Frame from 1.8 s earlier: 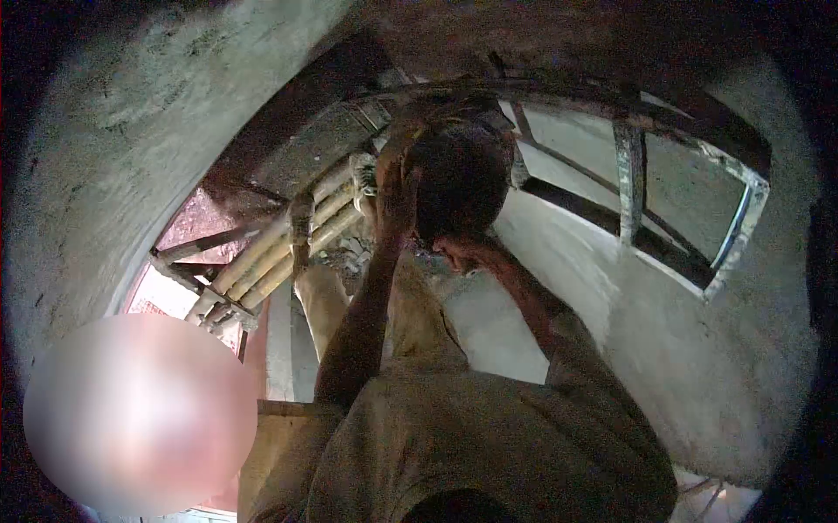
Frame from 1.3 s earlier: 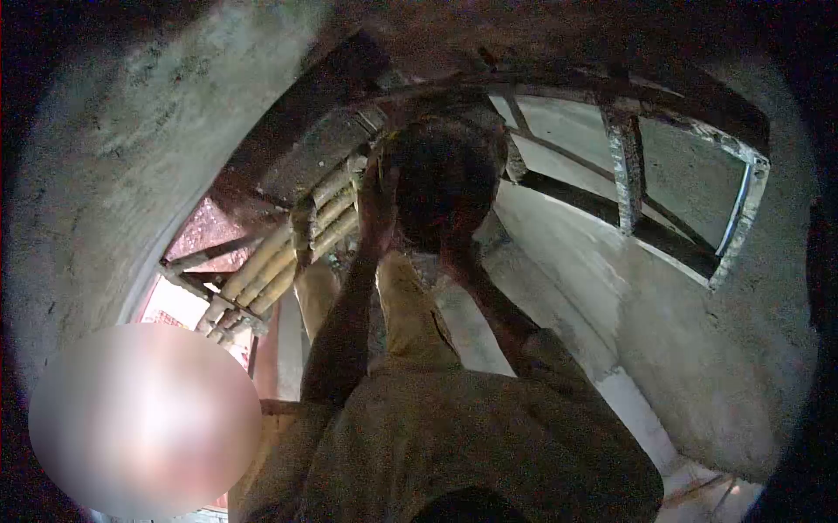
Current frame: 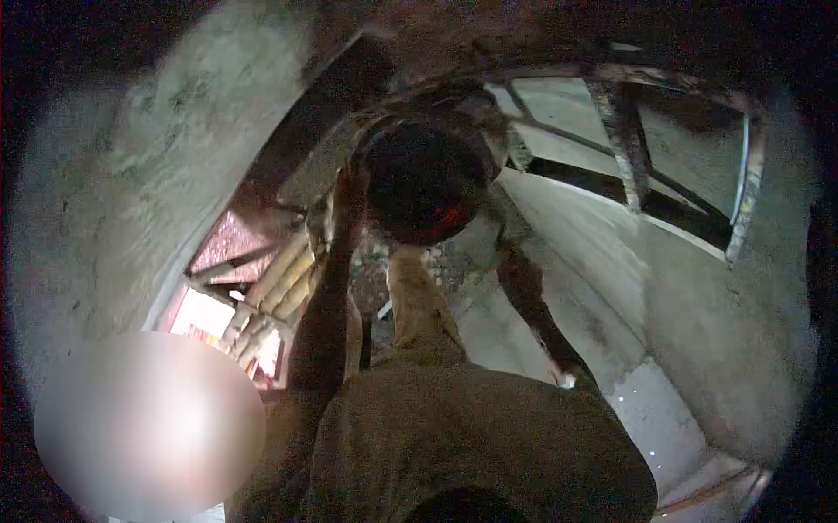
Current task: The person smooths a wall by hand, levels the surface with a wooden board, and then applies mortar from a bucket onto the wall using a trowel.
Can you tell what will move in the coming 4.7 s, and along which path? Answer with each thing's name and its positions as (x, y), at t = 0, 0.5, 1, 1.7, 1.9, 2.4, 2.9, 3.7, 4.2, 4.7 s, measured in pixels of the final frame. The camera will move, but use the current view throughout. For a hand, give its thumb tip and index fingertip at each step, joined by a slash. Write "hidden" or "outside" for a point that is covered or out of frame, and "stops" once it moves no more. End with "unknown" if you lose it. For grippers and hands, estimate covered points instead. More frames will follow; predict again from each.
mortar-caked red bucket: (424, 183) (416, 179) (429, 171) (434, 175) (433, 175) (426, 176) (437, 168) (246, 343) (226, 460) (239, 469)
wooden-handled metal trowel: (495, 233) (454, 245) (489, 128) (459, 225) (456, 186) (512, 192) (512, 133) (250, 253) (145, 426) (172, 452)
left hand: (355, 181)/(354, 159) (368, 181)/(360, 161) (382, 181)/(373, 168) (391, 171)/(375, 156) (376, 175)/(362, 161) (385, 187)/(366, 170) (391, 181)/(373, 176) (230, 387)/(233, 372) (243, 479)/(244, 471) (265, 482)/(264, 474)
right hand: (505, 261)/(506, 243) (427, 275)/(427, 265) (445, 227)/(454, 214) (478, 253)/(476, 236) (485, 264)/(484, 241) (498, 239)/(505, 224) (493, 152)/(495, 145) (252, 271)/(255, 230) (183, 438)/(161, 416) (190, 454)/(180, 444)

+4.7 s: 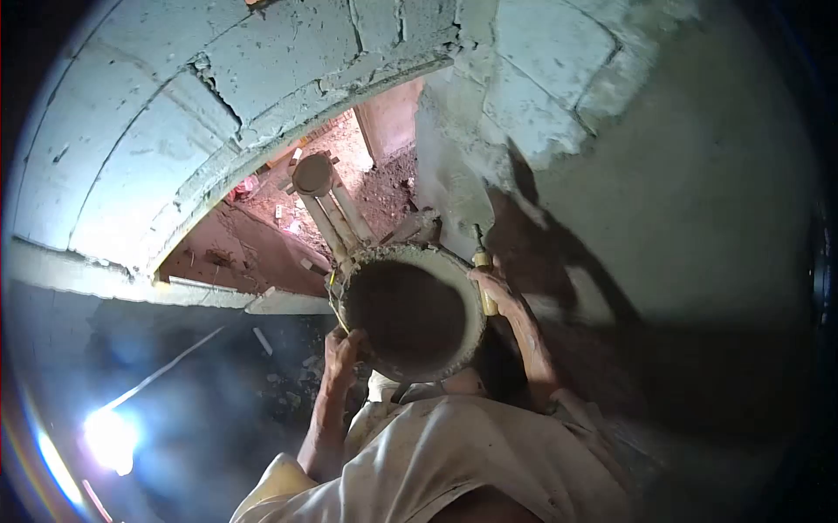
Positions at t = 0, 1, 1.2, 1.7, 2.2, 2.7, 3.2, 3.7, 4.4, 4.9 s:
mortar-caked red bucket: (409, 311) (364, 274) (356, 269) (347, 254) (354, 239) (324, 252) (320, 262) (353, 233) (327, 233) (308, 257)
wooden-handled metal trowel: (474, 230) (410, 212) (418, 243) (377, 273) (382, 255) (350, 217) (487, 74) (382, 269) (322, 212) outside
left hand: (362, 328)/(367, 327) (325, 287)/(329, 288) (318, 284)/(321, 287) (311, 271)/(311, 277) (317, 252)/(319, 256) (291, 271)/(291, 268) (289, 271)/(287, 276) (319, 247)/(321, 247) (292, 261)/(291, 257) (275, 264)/(274, 267)
right hand: (469, 267)/(478, 257) (418, 245)/(427, 227) (440, 261)/(440, 245) (395, 277)/(395, 265) (416, 268)/(418, 256) (405, 201)/(411, 199) (496, 117)/(507, 97) (397, 267)/(400, 257) (394, 201)/(388, 184) (552, 18)/(568, 4)

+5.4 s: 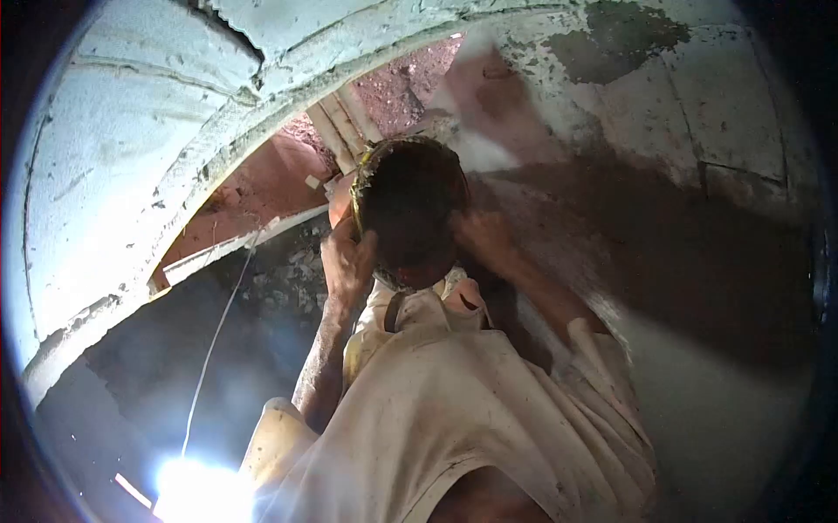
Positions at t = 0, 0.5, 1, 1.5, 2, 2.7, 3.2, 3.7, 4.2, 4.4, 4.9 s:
mortar-caked red bucket: (409, 213) (399, 207) (344, 225) (367, 221) (415, 206) (351, 216) (364, 219) (425, 192) (421, 199) (407, 204) (350, 236)
wooden-handled metal trowel: (439, 222) (430, 237) (598, 102) (468, 208) (443, 237) (509, 130) (511, 193) (449, 232) (453, 226) (451, 239) (719, 52)
left hand: (366, 232)/(361, 217) (352, 226)/(347, 213) (307, 245)/(298, 227) (330, 241)/(322, 224) (371, 221)/(366, 200) (314, 240)/(306, 226) (325, 236)/(314, 215) (381, 204)/(378, 185) (372, 212)/(368, 194) (348, 225)/(344, 209) (312, 254)/(302, 235)
right hand: (462, 227)/(463, 214) (487, 262)/(492, 244) (617, 136)/(625, 123) (513, 231)/(512, 213) (474, 259)/(474, 247) (554, 160)/(556, 150) (557, 229)/(563, 200) (467, 240)/(468, 226) (495, 251)/(497, 237) (522, 265)/(521, 244) (728, 142)/(732, 124)

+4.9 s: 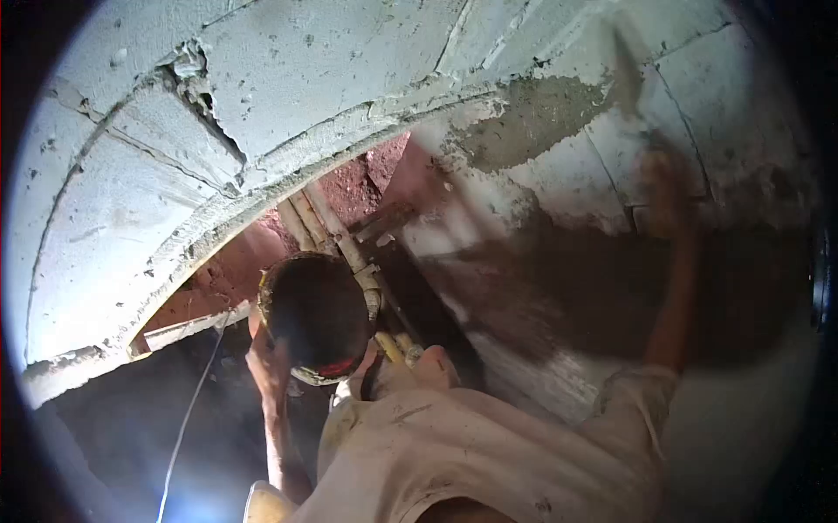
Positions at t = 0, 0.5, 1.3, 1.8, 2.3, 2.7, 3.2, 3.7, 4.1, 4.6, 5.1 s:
mortar-caked red bucket: (316, 316) (351, 300) (343, 307) (314, 327) (370, 306) (386, 300) (341, 295) (313, 326) (341, 311) (389, 295) (343, 288)
wooden-handled metal trowel: (631, 98) (427, 283) (427, 336) hidden (420, 291) (415, 327) (405, 370) (745, 109) (423, 284) (402, 323) (406, 347)
left hand: (282, 332)/(273, 315) (315, 316)/(308, 299) (299, 328)/(295, 309) (278, 344)/(267, 319) (333, 322)/(327, 305) (347, 309)/(342, 287) (298, 326)/(294, 312) (277, 347)/(266, 324) (306, 327)/(297, 305) (345, 303)/(340, 284) (293, 326)/(292, 313)
right hand: (647, 180)/(650, 161) (468, 297)/(468, 286) (525, 363)/(519, 316) (748, 222)/(760, 190) (453, 301)/(443, 282) (429, 339)/(430, 321) (488, 364)/(485, 338) (745, 159)/(757, 145) (466, 302)/(466, 288) (421, 334)/(418, 322) (489, 360)/(485, 336)

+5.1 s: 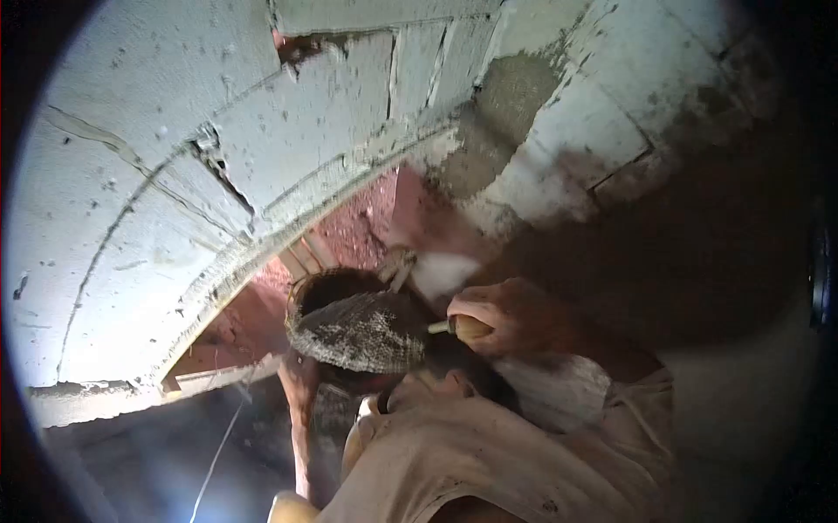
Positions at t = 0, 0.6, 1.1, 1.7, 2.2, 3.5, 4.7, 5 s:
mortar-caked red bucket: (347, 314) (308, 372) (373, 361) (450, 352) (366, 337) (371, 365) (349, 398) (316, 427)
wooden-handled metal trowel: (390, 332) (432, 325) (453, 320) (461, 386) (437, 352) (419, 348) outside (621, 28)
left hand: (307, 351)/(306, 341) (277, 393)/(275, 391) (337, 385)/(331, 384) (421, 346)/(413, 327) (335, 364)/(326, 350) (343, 387)/(329, 363) (301, 413)/(294, 402) (287, 447)/(274, 430)
right hand: (464, 335)/(456, 314) (729, 69)/(733, 55) (491, 327)/(487, 318) (465, 382)/(466, 378) (493, 349)/(488, 340) (448, 348)/(443, 339) (592, 436)/(563, 417) (683, 89)/(663, 72)

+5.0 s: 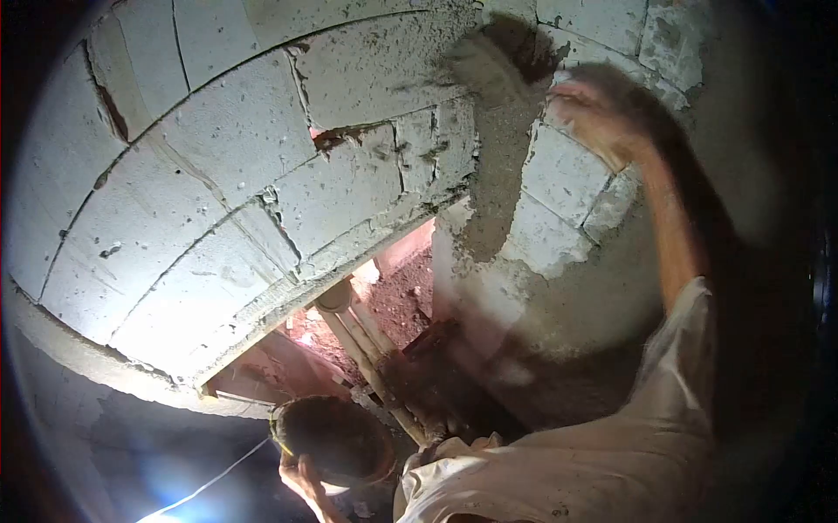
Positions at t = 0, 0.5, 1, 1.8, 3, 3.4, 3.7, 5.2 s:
mortar-caked red bucket: (333, 442) (359, 412) (431, 361) (393, 389) (370, 402) (435, 361) (449, 368) (334, 440)
wooden-handled metal trowel: (513, 78) (542, 317) (474, 352) (426, 393) (530, 371) (474, 353) hidden (722, 40)
left hand: (302, 454)/(294, 438) (326, 421)/(324, 415) (399, 359)/(397, 339) (347, 395)/(347, 377) (334, 408)/(331, 398) (399, 355)/(400, 346) (425, 351)/(424, 340) (296, 442)/(292, 434)
right hand: (571, 100)/(562, 95) (562, 353)/(566, 329) (490, 363)/(488, 355) (473, 390)/(476, 381) (541, 390)/(543, 378) (493, 360)/(489, 344) (468, 407)/(465, 399) (724, 47)/(719, 39)

